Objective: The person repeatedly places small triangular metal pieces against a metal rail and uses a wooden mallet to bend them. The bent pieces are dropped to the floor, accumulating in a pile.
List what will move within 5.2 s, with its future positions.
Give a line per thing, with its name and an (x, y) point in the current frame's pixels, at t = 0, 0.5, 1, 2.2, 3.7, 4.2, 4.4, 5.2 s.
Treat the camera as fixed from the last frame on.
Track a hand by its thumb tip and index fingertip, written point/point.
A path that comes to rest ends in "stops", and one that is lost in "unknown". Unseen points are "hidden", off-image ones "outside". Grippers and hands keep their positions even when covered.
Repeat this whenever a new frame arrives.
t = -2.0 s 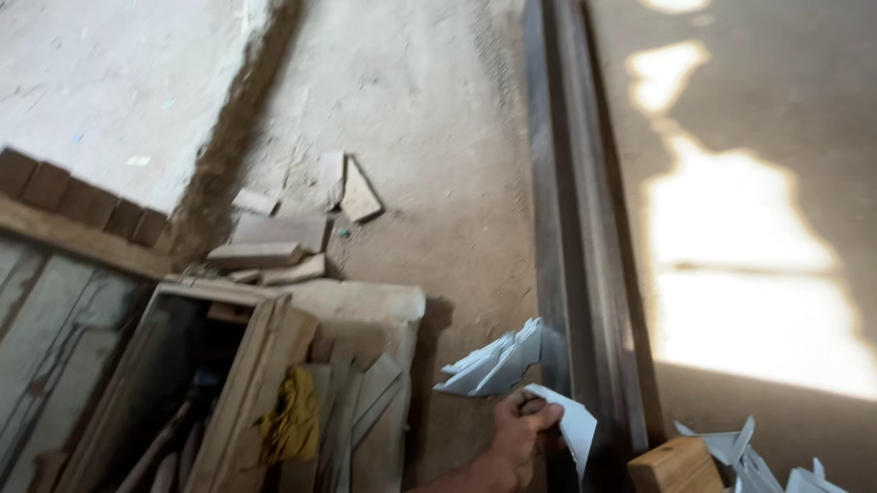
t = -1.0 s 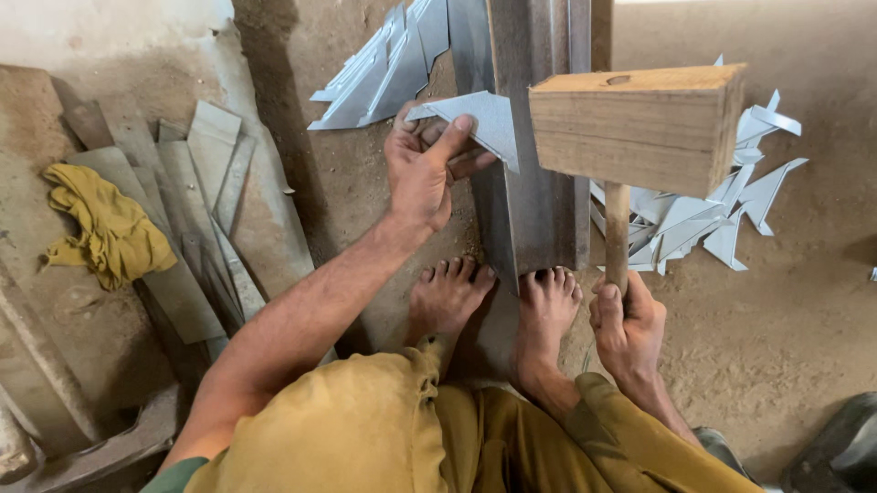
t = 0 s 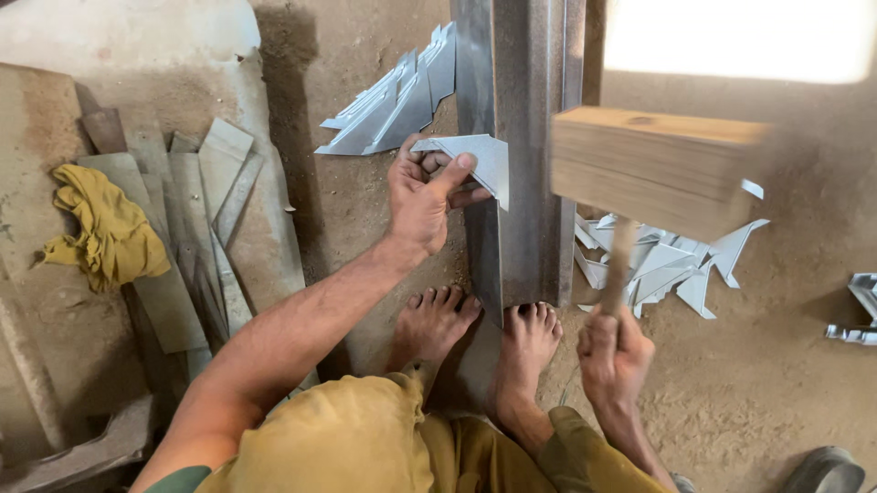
wooden mallet: (654, 181) (785, 258) (590, 169) (723, 175) (746, 252) (586, 204) (644, 210) (568, 172)
triangular metal piece: (478, 157) (478, 157) (480, 155) (600, 164) hidden hidden hidden hidden
triangular metal piece: hidden hidden hidden hidden hidden (427, 121) (483, 195) (482, 210)
left hand: (468, 155)/(451, 146) (470, 153)/(454, 139) (477, 146)/(466, 134) (561, 160)/(585, 138) (585, 241)/(600, 208) (416, 132)/(418, 109) (471, 199)/(478, 164) (475, 203)/(492, 160)
right hand: (609, 319)/(593, 327) (633, 337)/(607, 333) (588, 300)/(572, 317) (642, 290)/(624, 279) (655, 348)/(642, 327) (578, 316)/(569, 298) (600, 331)/(592, 312) (597, 306)/(593, 315)

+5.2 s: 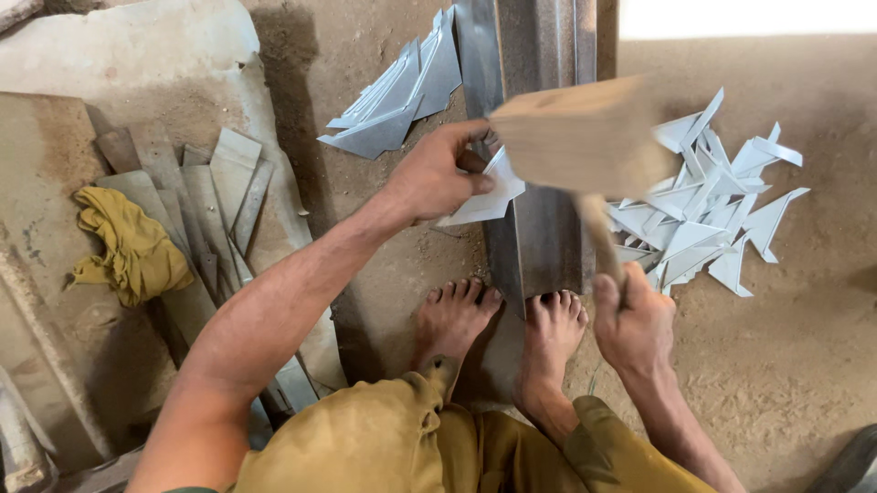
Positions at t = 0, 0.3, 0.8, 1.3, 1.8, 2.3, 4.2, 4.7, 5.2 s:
wooden mallet: (578, 147) (759, 151) (831, 233) (628, 141) (754, 168) (707, 156) (622, 176) (635, 177) (634, 184)
triangular metal piece: (493, 192) (501, 181) (503, 176) (501, 176) (505, 169) (603, 126) (622, 118) stops
left hand: (486, 186)/(501, 141) (493, 185)/(499, 161) (494, 182)/(497, 164) (501, 183)/(494, 165) (514, 170)/(490, 161) (571, 123)/(579, 112) unknown
right hand: (616, 279)/(612, 289) (680, 317)/(653, 325) (697, 336)/(665, 326) (604, 270)/(588, 302) (615, 284)/(585, 305) (659, 297)/(666, 280) (613, 291)/(633, 274) (617, 291)/(637, 274) (625, 301)/(648, 285)

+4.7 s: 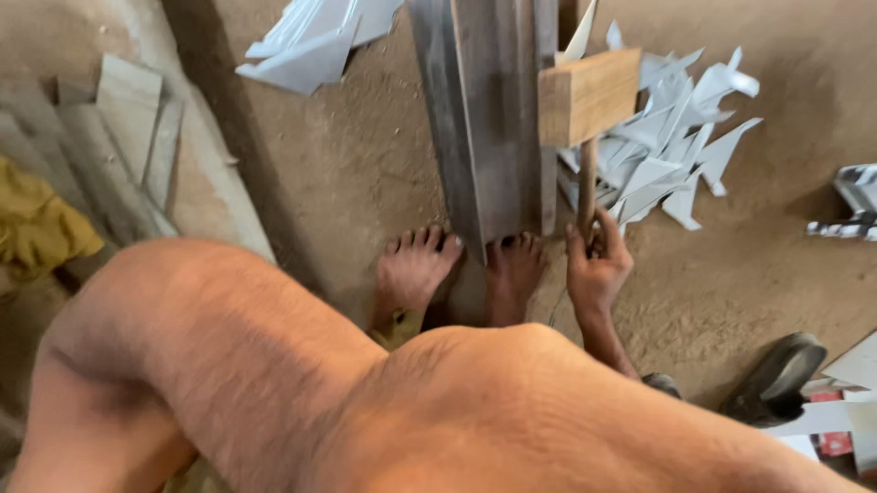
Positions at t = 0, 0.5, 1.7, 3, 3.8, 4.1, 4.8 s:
wooden mallet: (589, 105) (589, 114) (602, 124) (616, 117) (779, 119) (790, 94) (747, 105)
triangular metal piece: (580, 37) (580, 37) (509, 185) (446, 67) (450, 63) (449, 62) (462, 61)
right hand: (571, 226)/(590, 207) (578, 235)/(601, 218) (529, 190)/(534, 161) (575, 236)/(580, 245) (620, 242)/(591, 241) (612, 236)/(580, 243) (597, 229)/(571, 242)

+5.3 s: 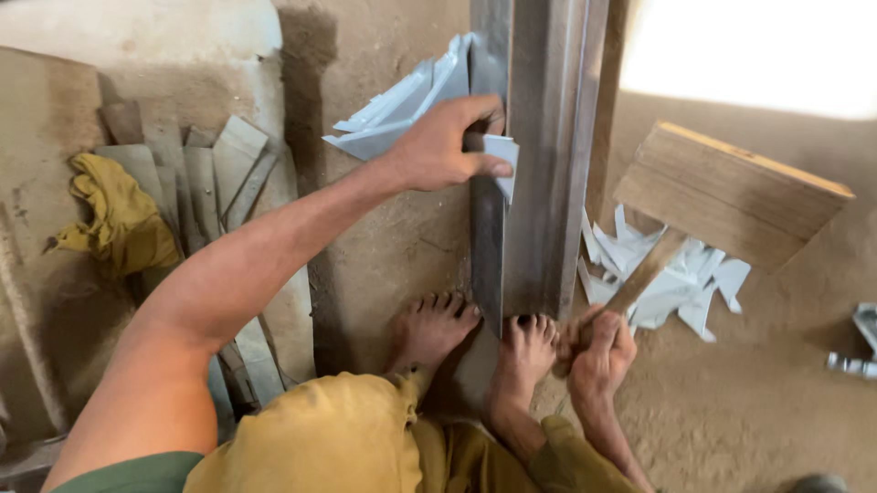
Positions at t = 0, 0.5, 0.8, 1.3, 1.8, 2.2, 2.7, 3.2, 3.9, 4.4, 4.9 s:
wooden mallet: (726, 201) (682, 207) (650, 217) (683, 228) (645, 247) (616, 218) (628, 209) (656, 206) (685, 216) (683, 274) (613, 203)
triangular metal piece: (502, 160) (568, 185) (568, 185) (567, 186) hidden hidden hidden hidden hidden hidden hidden
triangular metal piece: hidden hidden hidden hidden hidden (438, 170) (492, 211) (492, 210) (489, 211) (489, 206) (489, 203)
left hand: (516, 172)/(493, 139) (523, 220)/(531, 211) (524, 222)/(529, 214) (520, 221)/(528, 212) (430, 167)/(443, 135) (430, 177)/(433, 157) (487, 213)/(492, 190) (488, 213)/(496, 187) (486, 213)/(488, 191) (482, 214)/(478, 194) (491, 209)/(471, 194)
right hand: (608, 311)/(583, 309) (622, 322)/(625, 297) (618, 328)/(624, 306) (616, 322)/(623, 303) (596, 343)/(592, 322) (586, 336)/(584, 313) (595, 331)/(586, 318) (598, 316)/(593, 328) (617, 346)/(598, 348) (588, 332)/(573, 336) (583, 331)/(559, 339)

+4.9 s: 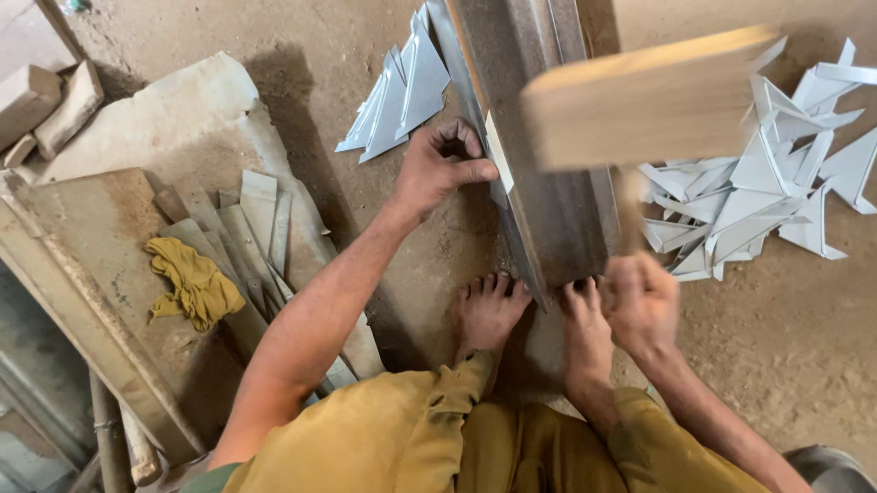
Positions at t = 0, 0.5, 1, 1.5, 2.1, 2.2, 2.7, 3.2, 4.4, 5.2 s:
wooden mallet: (644, 114) (765, 135) (664, 103) (714, 125) (652, 151) (649, 153) (633, 165) (628, 165) (773, 176) (659, 147)
triangular metal piece: (497, 162) (514, 162) (556, 110) (570, 113) (586, 272) (582, 277) (577, 287) (585, 269) (472, 128) (473, 123)
left hand: (501, 168)/(476, 158) (532, 206)/(510, 189) (556, 99)/(535, 93) (559, 103)/(550, 86) (532, 323)/(527, 308) (503, 357)/(504, 335) outside (436, 297)/(466, 279) (450, 126)/(458, 124) (456, 121)/(459, 122)
right hand: (640, 272)/(619, 285) (676, 270)/(667, 268) (684, 269)/(705, 228) (667, 276)/(689, 243) (596, 288)/(592, 279) (605, 280)/(594, 280) (608, 300)/(593, 286) (606, 278)/(595, 273) (663, 302)/(659, 298) (643, 277)/(647, 287)

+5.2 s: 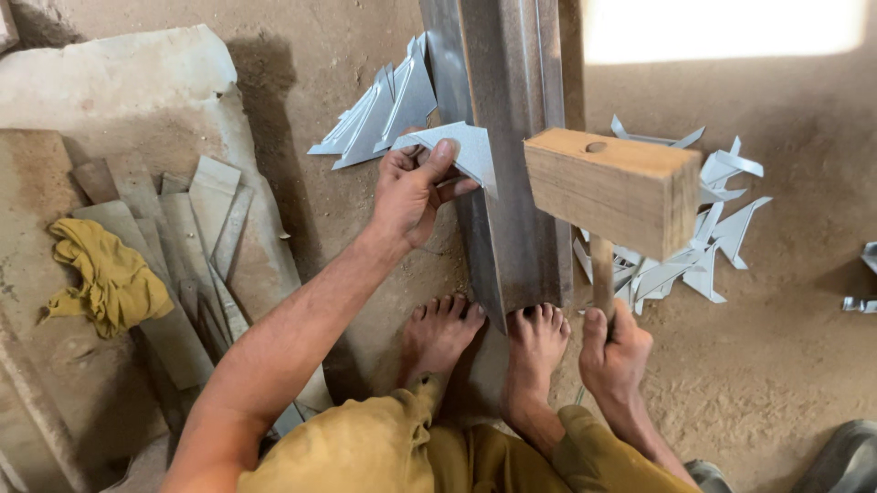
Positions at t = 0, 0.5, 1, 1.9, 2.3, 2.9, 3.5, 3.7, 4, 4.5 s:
wooden mallet: (611, 196) (819, 256) (554, 159) (846, 379) (679, 190) (679, 181) (707, 198) (625, 174) (627, 176) (784, 235)
triangular metal piece: (463, 148) (466, 148) (450, 141) (476, 152) (478, 154) (557, 147) (552, 175) (552, 173) (552, 173) hidden
left hand: (448, 143)/(449, 145) (452, 142)/(455, 141) (454, 141)/(460, 139) (481, 152)/(454, 121) (481, 148)/(451, 123) (519, 159)/(527, 141) (512, 211)/(534, 182) (509, 212)/(532, 184) (511, 214)/(533, 184) (592, 255)/(618, 220)
right hand: (592, 306)/(593, 316) (662, 335)/(631, 314) (596, 295)/(589, 302) (719, 364)/(665, 332) (604, 296)/(575, 309) (618, 291)/(608, 280) (628, 307)/(633, 283) (617, 309)/(626, 288) (614, 310)/(624, 286) (675, 333)/(664, 313)

